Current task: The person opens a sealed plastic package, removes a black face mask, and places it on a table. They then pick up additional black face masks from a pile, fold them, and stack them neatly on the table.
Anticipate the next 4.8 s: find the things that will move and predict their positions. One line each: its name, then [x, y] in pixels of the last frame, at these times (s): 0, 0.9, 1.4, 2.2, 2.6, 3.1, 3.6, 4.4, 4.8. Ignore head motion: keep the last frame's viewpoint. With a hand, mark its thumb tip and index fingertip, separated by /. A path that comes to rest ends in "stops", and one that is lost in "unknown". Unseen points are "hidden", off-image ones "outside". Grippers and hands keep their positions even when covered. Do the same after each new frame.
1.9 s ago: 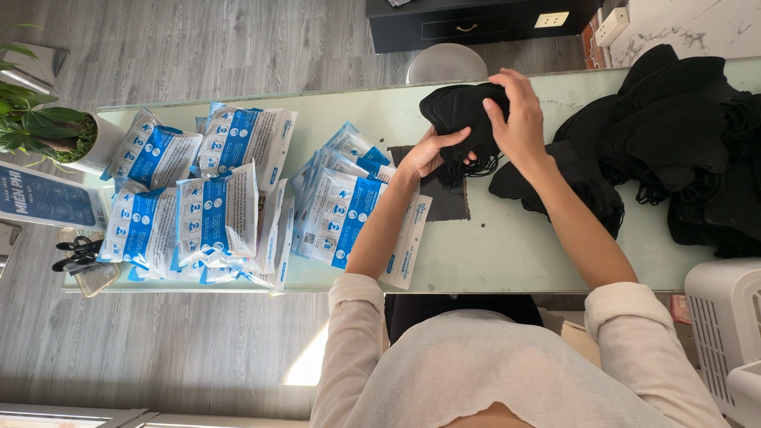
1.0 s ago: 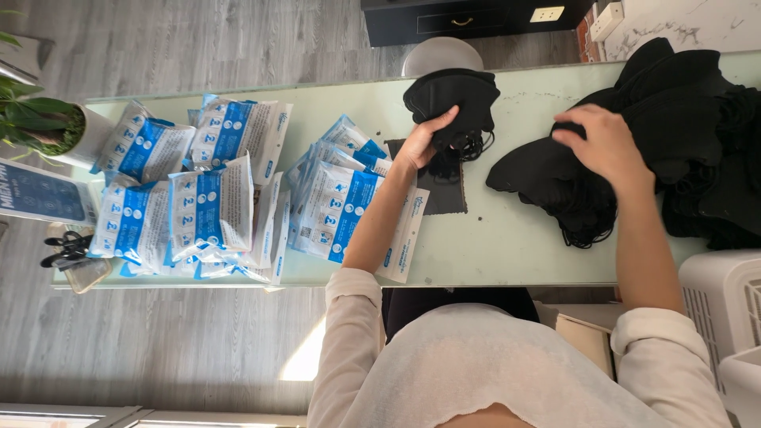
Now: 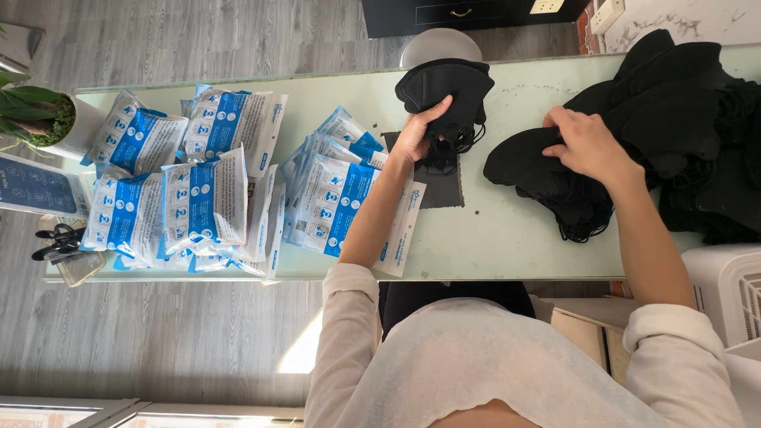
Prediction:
black face mask: [535, 164] [535, 164] [535, 164] [535, 164] [535, 164] [535, 164] [535, 164] [537, 180] [535, 174]
right hand: [547, 151]/[549, 130] [548, 148]/[547, 131] [552, 146]/[533, 130] [548, 146]/[525, 139] [526, 158]/[516, 140] [527, 164]/[518, 144] [529, 164]/[521, 150] [526, 163]/[513, 153] [527, 163]/[522, 149]

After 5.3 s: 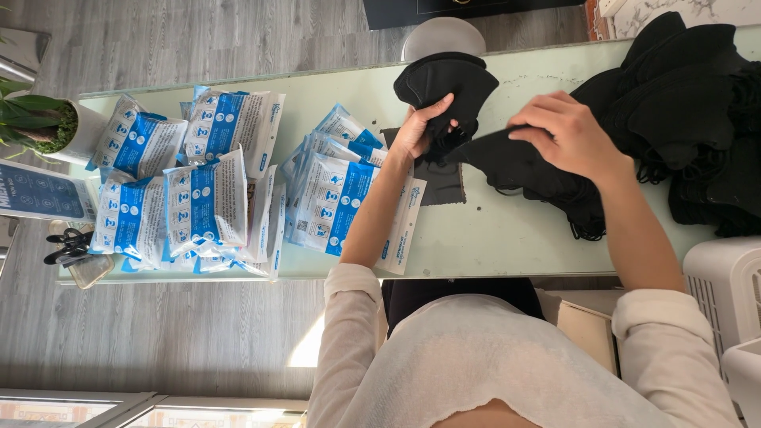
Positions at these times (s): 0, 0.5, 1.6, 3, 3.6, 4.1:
black face mask: [509, 157] [460, 102] [451, 89] [445, 83] hidden hidden
black face mask: hidden [528, 168] [528, 168] [536, 168] [509, 146] [461, 99]
left hand: [453, 97]/[454, 95] [434, 92]/[453, 93] [463, 113]/[461, 115] [457, 111]/[447, 92] [453, 97]/[462, 95] [416, 80]/[470, 90]
right hand: [511, 133]/[514, 130] [482, 78]/[484, 74] [492, 80]/[504, 45] [533, 154]/[535, 133] [522, 126]/[527, 118] [490, 88]/[495, 85]

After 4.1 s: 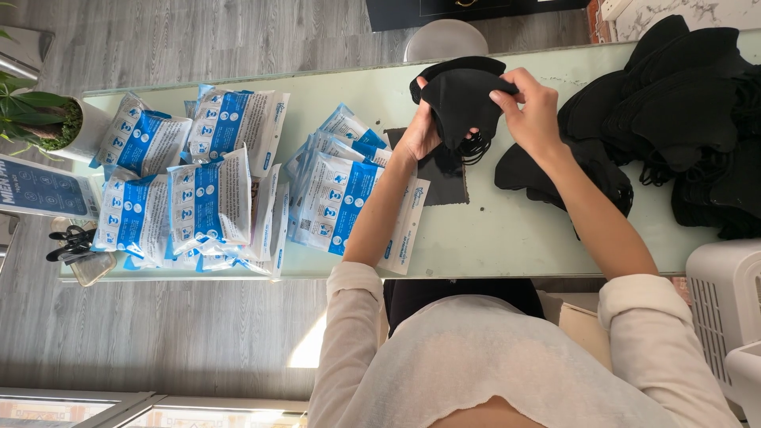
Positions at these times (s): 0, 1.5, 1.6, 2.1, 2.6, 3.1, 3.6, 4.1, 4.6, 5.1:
black face mask: [465, 101] [459, 83] [459, 84] [460, 81] [460, 80] [459, 79] hidden hidden hidden hidden
black face mask: [534, 171] [534, 171] [534, 171] [540, 172] [536, 170] [539, 167] [473, 95] [462, 81] [456, 79] [451, 79]
left hand: [420, 82]/[473, 92] [463, 111]/[457, 91] [463, 110]/[458, 91] [465, 109]/[459, 90] [466, 107]/[459, 90] [466, 107]/[460, 90] [426, 78]/[464, 80] [470, 106]/[468, 106] [468, 106]/[462, 115] [461, 108]/[455, 89]
right hand: [494, 91]/[499, 87] [527, 161]/[530, 135] [528, 161]/[530, 135] [530, 158]/[530, 135] [529, 156]/[532, 139] [540, 149]/[540, 138] [498, 76]/[498, 73] [485, 73]/[488, 50] [521, 65]/[530, 33] [540, 149]/[542, 123]

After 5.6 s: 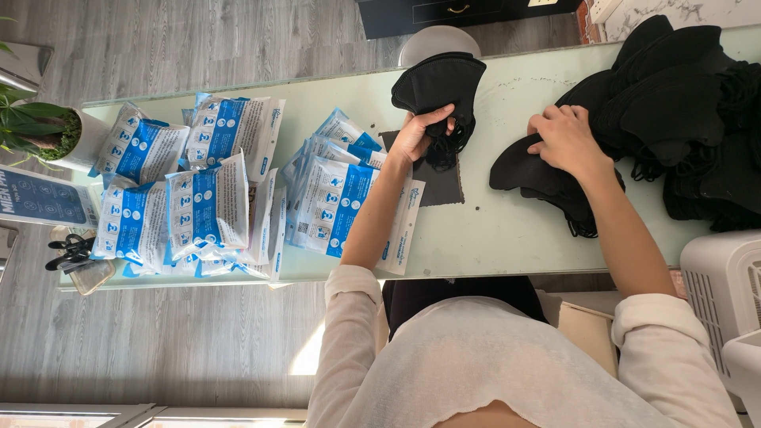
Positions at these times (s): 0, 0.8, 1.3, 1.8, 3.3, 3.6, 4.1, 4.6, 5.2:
black face mask: [534, 168] [533, 170] [530, 171] [529, 171] [460, 99] [452, 92] stops
left hand: [452, 110]/[445, 92] [451, 111]/[445, 94] [450, 112]/[445, 94] [450, 113]/[444, 95] [453, 113]/[465, 110] [457, 113]/[462, 116] [455, 115]/[452, 95] stops
right hand: [529, 151]/[533, 132] [528, 149]/[526, 139] [525, 150]/[524, 141] [525, 149]/[524, 144] [478, 75]/[481, 76] [493, 87]/[493, 77] [515, 154]/[513, 136] [514, 153]/[516, 144] [515, 151]/[516, 144]

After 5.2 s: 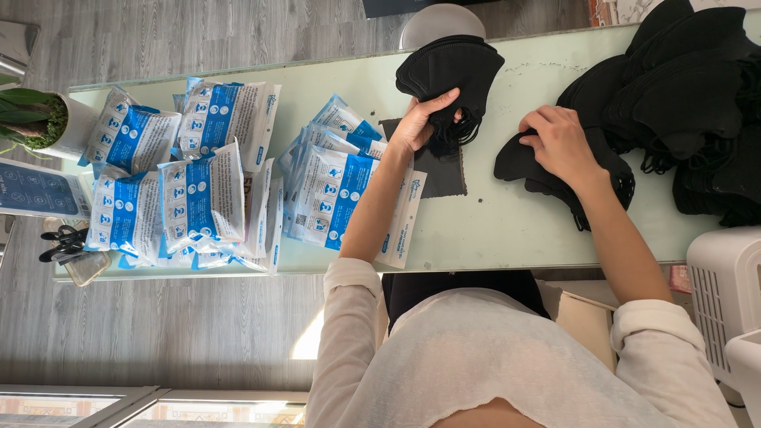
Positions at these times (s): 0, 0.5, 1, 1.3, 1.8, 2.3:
black face mask: [534, 160] [532, 161] [531, 150] [527, 124] [467, 92] [455, 83]
left hand: [460, 93]/[453, 75] [461, 94]/[455, 76] [461, 93]/[455, 76] [459, 94]/[460, 90] [437, 75]/[476, 84] [469, 113]/[474, 111]
right hand: [522, 139]/[523, 132] [521, 139]/[524, 134] [532, 116]/[535, 117] [556, 80]/[551, 86] [499, 57]/[498, 66] [482, 56]/[487, 62]

